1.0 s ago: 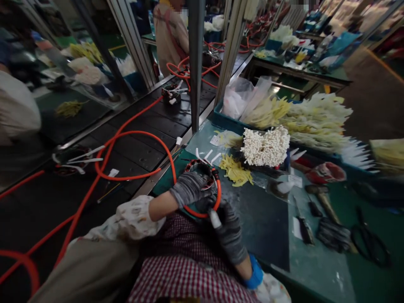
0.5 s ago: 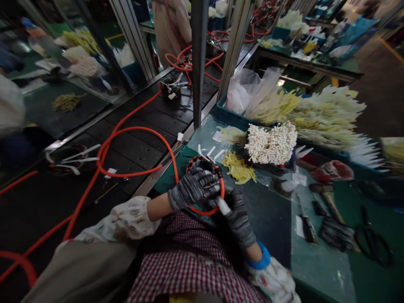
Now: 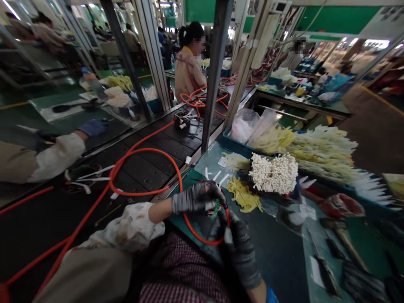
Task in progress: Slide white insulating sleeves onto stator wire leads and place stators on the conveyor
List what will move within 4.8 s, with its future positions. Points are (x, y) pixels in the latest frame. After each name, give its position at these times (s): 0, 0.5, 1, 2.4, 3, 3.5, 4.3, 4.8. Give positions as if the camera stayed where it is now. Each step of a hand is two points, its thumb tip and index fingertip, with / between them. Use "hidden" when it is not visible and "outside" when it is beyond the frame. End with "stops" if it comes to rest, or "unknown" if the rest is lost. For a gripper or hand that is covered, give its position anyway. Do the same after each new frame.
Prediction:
left hand: (219, 206)/(223, 207) (234, 215)/(237, 207) (228, 207)/(223, 206) (227, 186)/(226, 179) (224, 177)/(225, 173) (188, 196)/(195, 201) (196, 215)/(208, 218) (199, 215)/(208, 215)
right hand: (226, 228)/(228, 214) (233, 231)/(228, 223) (232, 217)/(234, 213) (215, 214)/(219, 210) (219, 213)/(220, 211) (225, 212)/(226, 213) (228, 207)/(227, 207) (214, 212)/(216, 210)

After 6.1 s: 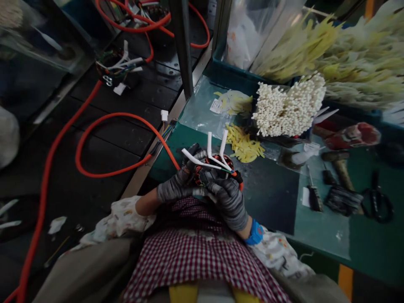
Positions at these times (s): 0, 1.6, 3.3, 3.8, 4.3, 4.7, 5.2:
ring stator with orange cable: (210, 172) (217, 174) (215, 174) (214, 177) (214, 181) (216, 183) (216, 185)
small white glue bottle: (300, 157) (300, 157) (294, 153) (250, 199) (232, 208) (232, 207) (235, 206)
left hand: (204, 188)/(207, 154) (222, 189)/(214, 154) (210, 178)/(218, 164) unknown

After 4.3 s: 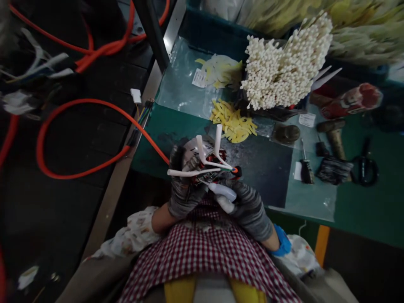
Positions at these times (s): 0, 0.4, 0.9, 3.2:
ring stator with orange cable: (203, 167) (205, 170) (206, 170) (193, 140)
small white glue bottle: (223, 192) (223, 191) (226, 190) (294, 135)
left hand: (208, 180)/(195, 157) (204, 181)/(193, 164) (208, 180)/(199, 162) (190, 151)/(185, 141)
right hand: (216, 196)/(212, 184) (214, 193)/(208, 185) (218, 190)/(213, 182) (310, 146)/(343, 131)

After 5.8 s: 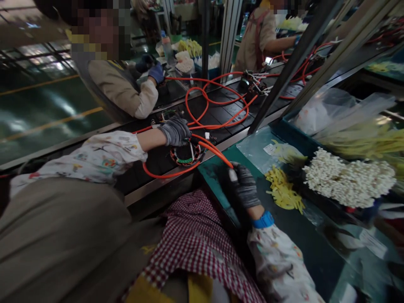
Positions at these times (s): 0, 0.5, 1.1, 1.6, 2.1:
ring stator with orange cable: (186, 150) (143, 166) (88, 172) (82, 180) (82, 180)
left hand: (190, 140)/(186, 137) (144, 156)/(149, 155) (89, 166)/(86, 155) (120, 214)/(132, 208) (135, 179)/(132, 173)
right hand: (230, 170)/(228, 165) (213, 174)/(208, 168) (243, 193)/(236, 184) (253, 198)/(251, 191) (254, 199)/(251, 191)

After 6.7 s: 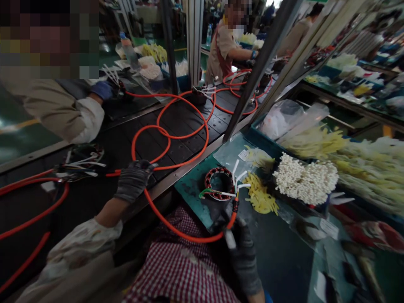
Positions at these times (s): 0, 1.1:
ring stator with orange cable: (219, 183) (226, 195)
left hand: (146, 171)/(150, 168) (239, 202)/(245, 201)
right hand: (227, 231)/(234, 218) (244, 215)/(256, 201)

